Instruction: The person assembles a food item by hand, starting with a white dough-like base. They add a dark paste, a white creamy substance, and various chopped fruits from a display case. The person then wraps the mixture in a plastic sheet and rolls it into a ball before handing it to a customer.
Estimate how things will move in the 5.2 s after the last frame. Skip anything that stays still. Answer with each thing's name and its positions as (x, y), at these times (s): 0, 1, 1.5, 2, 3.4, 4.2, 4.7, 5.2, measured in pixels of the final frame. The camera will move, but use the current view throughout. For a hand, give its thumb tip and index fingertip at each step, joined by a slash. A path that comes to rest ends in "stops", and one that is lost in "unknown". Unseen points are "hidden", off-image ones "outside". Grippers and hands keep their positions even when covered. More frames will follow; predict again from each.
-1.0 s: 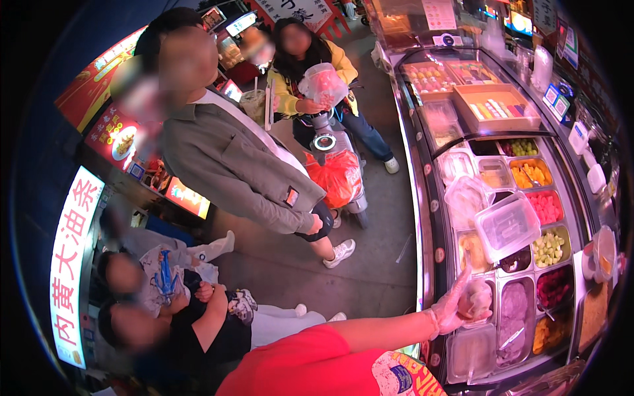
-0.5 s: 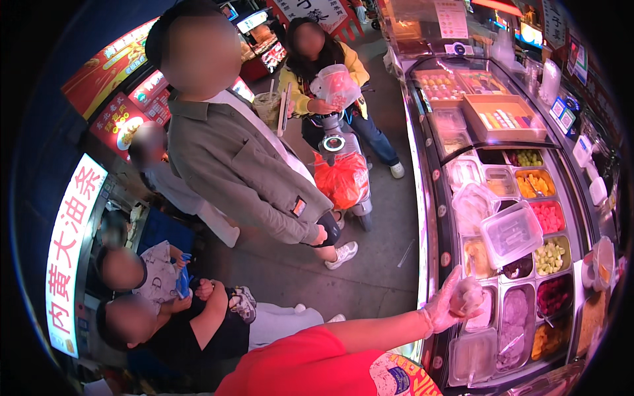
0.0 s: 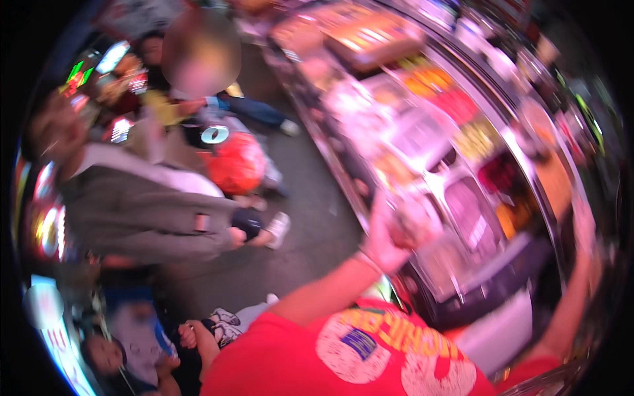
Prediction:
filled dough ball: (413, 222) (559, 185) (558, 183) (558, 183) (556, 184) (564, 177) (562, 174) (558, 180)
left hand: (384, 188)/(419, 194) (559, 162)/(560, 166) (554, 174)/(548, 165) (562, 180)/(558, 176) (544, 175)/(541, 169) (561, 155)/(556, 161) (555, 152)/(553, 163) (552, 156)/(552, 166)
right hand: (575, 200)/(574, 197) (574, 184)/(563, 181) (563, 164)/(558, 173) (564, 170)/(556, 169) (560, 178)/(554, 179) (565, 169)/(560, 165) (575, 184)/(564, 178) (565, 177)/(556, 176)

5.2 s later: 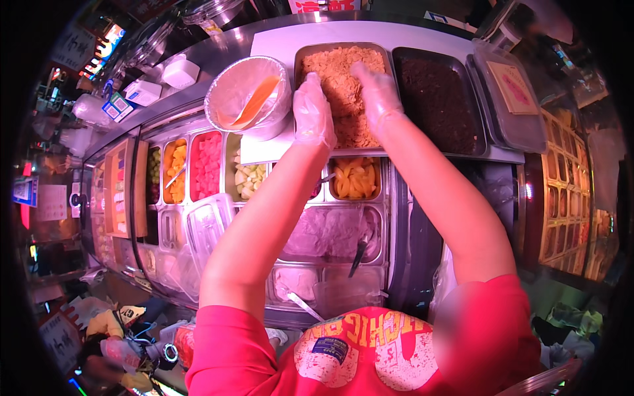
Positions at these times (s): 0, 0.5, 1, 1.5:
filled dough ball: (343, 94) (340, 96) (354, 78) (373, 67)
left hand: (309, 70)/(328, 71) (320, 73)/(339, 79) (339, 29)/(335, 31) (272, 76)/(277, 62)
right hand: (355, 59)/(349, 67) (342, 69)/(341, 76) (374, 51)/(352, 50) (393, 45)/(367, 44)

